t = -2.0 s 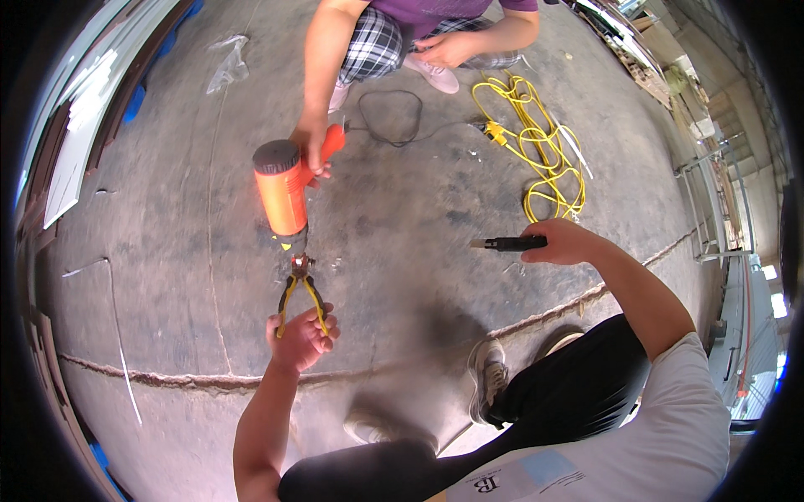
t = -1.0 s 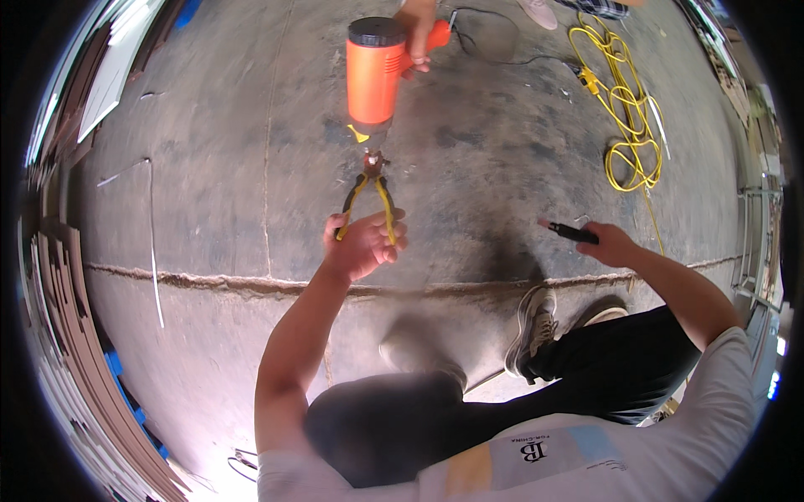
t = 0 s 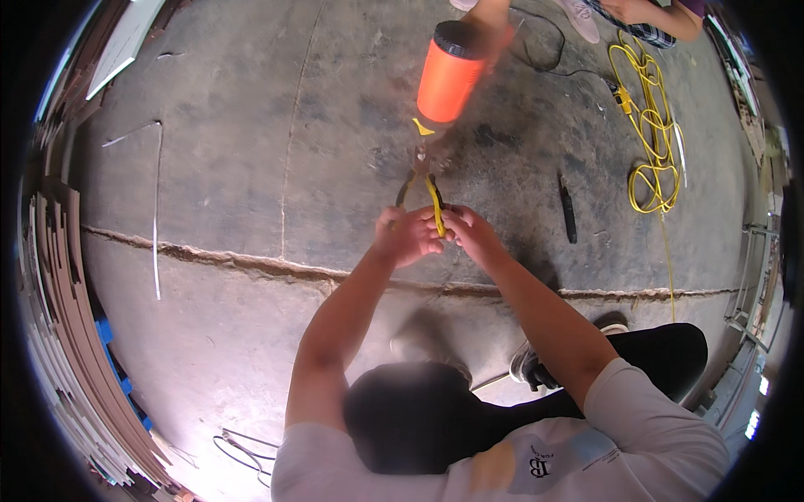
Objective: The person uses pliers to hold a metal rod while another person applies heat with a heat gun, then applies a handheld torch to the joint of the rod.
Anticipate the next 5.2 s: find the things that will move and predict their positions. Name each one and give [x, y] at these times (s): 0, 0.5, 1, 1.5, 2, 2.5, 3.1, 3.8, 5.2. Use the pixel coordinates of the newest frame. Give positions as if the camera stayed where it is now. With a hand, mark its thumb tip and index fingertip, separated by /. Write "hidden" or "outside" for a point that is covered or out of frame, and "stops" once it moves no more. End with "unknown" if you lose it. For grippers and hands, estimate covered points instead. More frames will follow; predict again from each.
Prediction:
left hand: [397, 208]/[448, 210] [413, 214]/[438, 216] [414, 212]/[405, 195] [414, 213]/[405, 192] [418, 352]/[431, 323] [501, 475]/[487, 474] outside outside outside
right hand: [443, 217]/[440, 211] [430, 227]/[428, 214] [439, 222]/[447, 203] [438, 223]/[447, 205] [486, 234]/[496, 228] [561, 387]/[566, 382] outside outside outside

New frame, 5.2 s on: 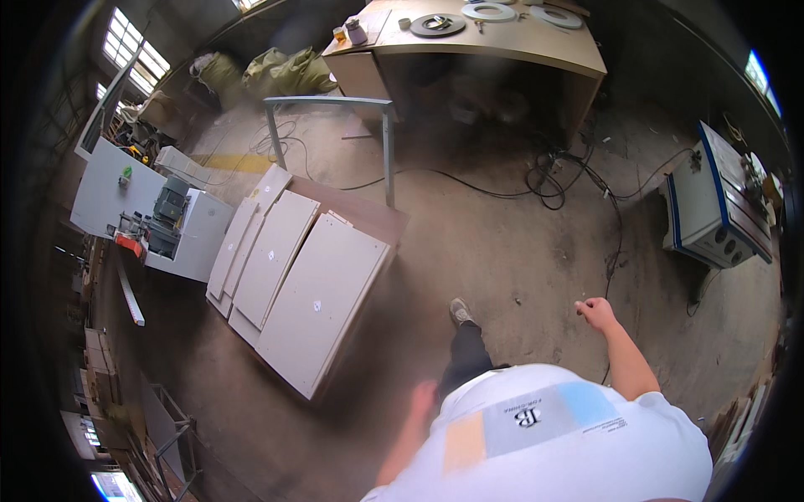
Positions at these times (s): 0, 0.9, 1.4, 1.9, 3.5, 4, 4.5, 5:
yellow air blow gun with long nozzle: hidden hidden hidden hidden [131, 143] [178, 140] [253, 107] [357, 92]
cart loaded with white panels: [305, 270] [299, 246] [294, 235] [275, 234] [275, 291] stops
left hand: [433, 378]/[435, 377] [394, 124]/[368, 133] [359, 114]/[341, 125] [345, 125]/[339, 132] [242, 122]/[248, 124] [271, 108]/[274, 110] [293, 98]/[296, 103] [364, 84]/[371, 89]
right hand: [575, 306]/[579, 314] [434, 68]/[440, 71] [344, 83]/[349, 86] [291, 125]/[306, 123] [134, 149]/[136, 148] [179, 144]/[180, 145] [255, 103]/[257, 104] [357, 87]/[358, 90]

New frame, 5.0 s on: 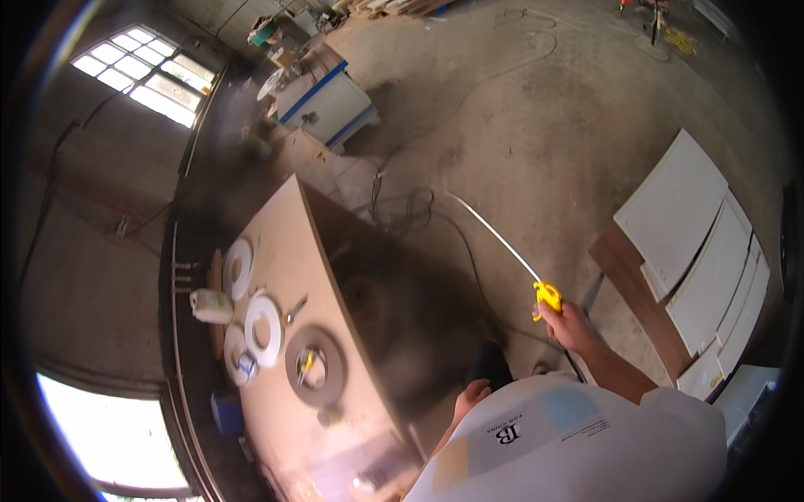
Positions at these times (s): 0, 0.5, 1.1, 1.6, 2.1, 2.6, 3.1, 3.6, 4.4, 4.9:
yellow-handled pliers: hidden hidden hidden [621, 13] [621, 13] [621, 13] [621, 13] [621, 13] [616, 12] [586, 6]
yellow air blow gun with long nozzle: [548, 297] [566, 180] [572, 70] [582, 32] outside outside outside [623, 9] [630, 10] [613, 5]
small metal fitting: hidden hidden hidden hidden hidden hidden hidden [626, 14] [619, 12] [587, 4]
left hand: [493, 391]/[491, 382] [461, 178]/[463, 178] [471, 121]/[471, 122] [516, 25]/[517, 29] [543, 2]/[540, 5] outside outside [611, 16]/[608, 16] [616, 19]/[613, 20] [584, 13]/[585, 16]
right hand: [544, 302]/[540, 311] [559, 179]/[554, 190] [567, 69]/[569, 78] [576, 29]/[577, 37] outside outside outside [621, 7]/[622, 10] [627, 8]/[629, 11] [612, 4]/[615, 8]

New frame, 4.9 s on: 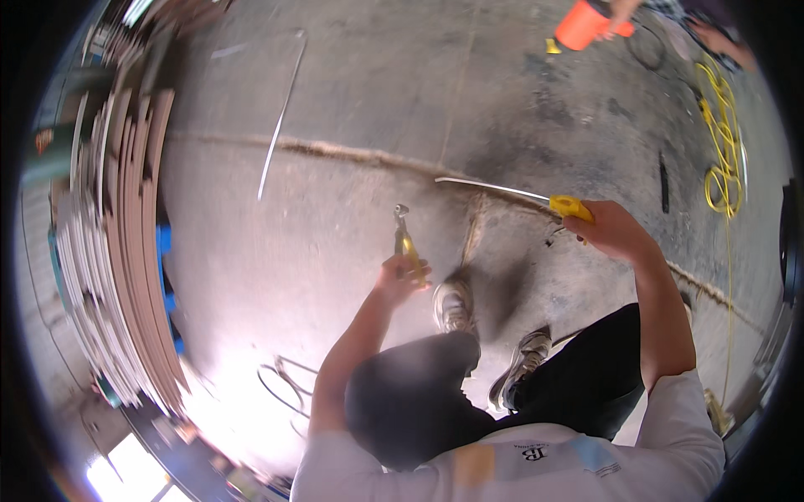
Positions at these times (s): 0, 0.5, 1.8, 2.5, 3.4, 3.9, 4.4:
yellow-handled pliers: [404, 241] [402, 262] [394, 262] [392, 263] [395, 259] [402, 262] [402, 264]
yellow air blow gun with long nozzle: [569, 208] [508, 219] [481, 217] [477, 213] [478, 208] [491, 207] [491, 205]
small metal fitting: [401, 210] [396, 235] [391, 237] [388, 239] [390, 235] [399, 237] [398, 237]
right hand: [565, 223]/[576, 226] [505, 235]/[534, 227] [485, 233]/[509, 225] [478, 229]/[506, 227] [479, 225]/[506, 223] [490, 223]/[519, 222] [492, 222]/[522, 220]

